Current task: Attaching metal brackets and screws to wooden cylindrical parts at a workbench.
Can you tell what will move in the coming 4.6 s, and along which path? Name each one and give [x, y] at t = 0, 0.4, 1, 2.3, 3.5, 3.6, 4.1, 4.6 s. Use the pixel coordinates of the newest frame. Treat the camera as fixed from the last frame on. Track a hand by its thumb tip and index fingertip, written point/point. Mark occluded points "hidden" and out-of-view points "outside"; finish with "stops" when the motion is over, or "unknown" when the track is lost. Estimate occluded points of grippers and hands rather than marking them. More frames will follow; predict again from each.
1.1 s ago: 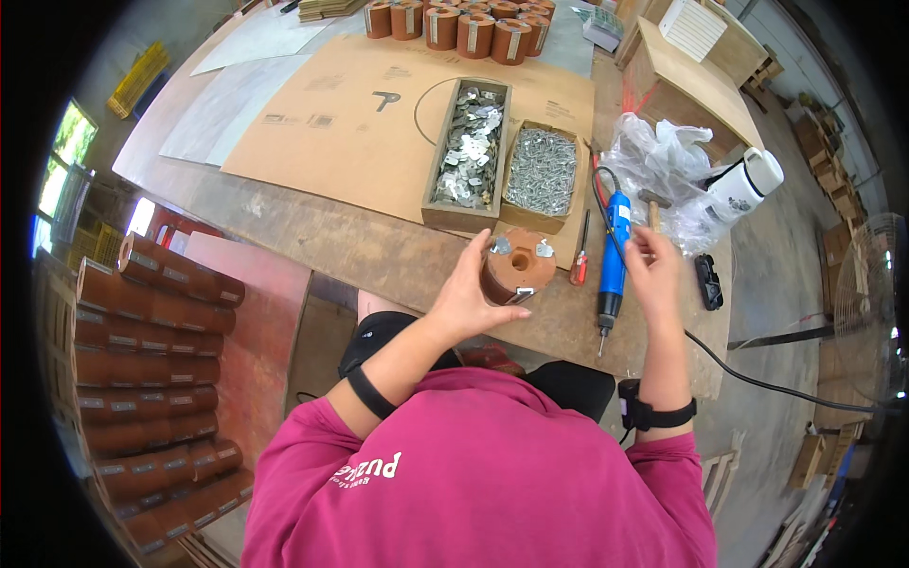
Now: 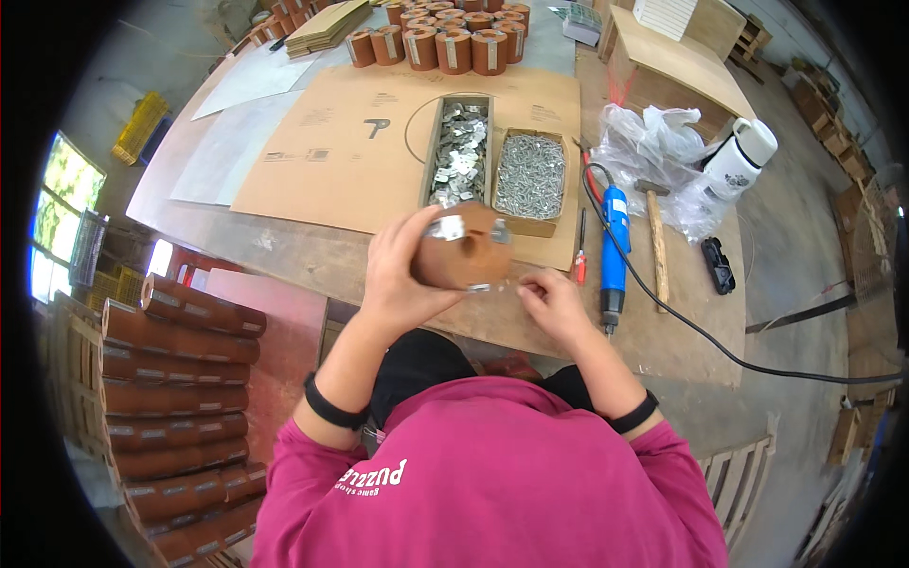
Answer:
brown wooden cylinder with metal brackets: [463, 248] [447, 290] [523, 273] stops
small metal bracket: hidden hidden hidden hidden [524, 296] [523, 297] [531, 294] [527, 268]
left hand: [464, 287]/[446, 216] [463, 332]/[419, 261] [532, 315]/[507, 248] [488, 286]/[485, 254] [528, 313]/[522, 273] [523, 312]/[515, 268] [524, 315]/[518, 245] [524, 304]/[515, 230]
right hand: [524, 289]/[525, 281] [488, 286]/[500, 275] [544, 275]/[544, 268] [534, 287]/[538, 281] [611, 279]/[622, 268] [610, 275]/[628, 255] [610, 268]/[636, 237] [609, 270]/[635, 237]

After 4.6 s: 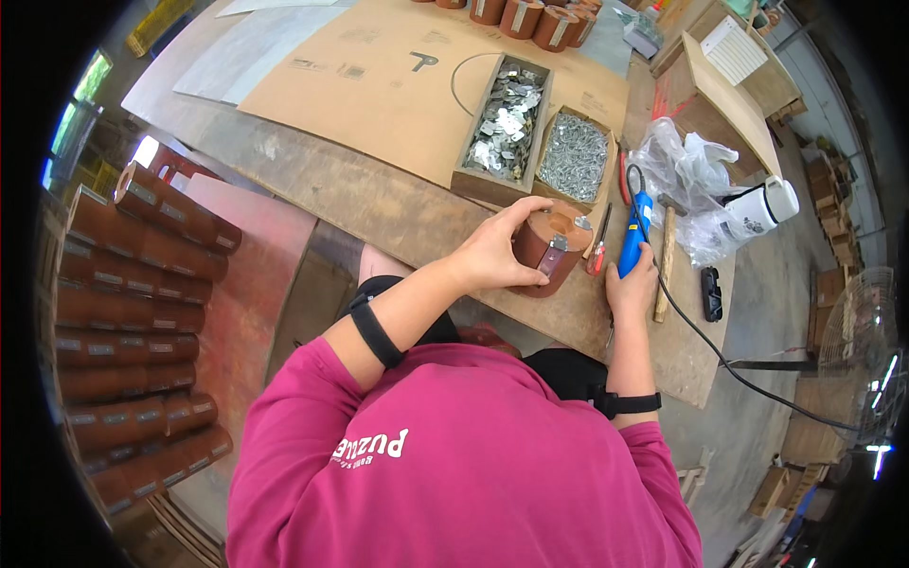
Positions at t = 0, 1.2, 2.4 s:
small metal bracket: [558, 243] [548, 278] [556, 276]
left hand: [540, 279]/[551, 202] [537, 300]/[554, 256] [553, 225]/[562, 168]

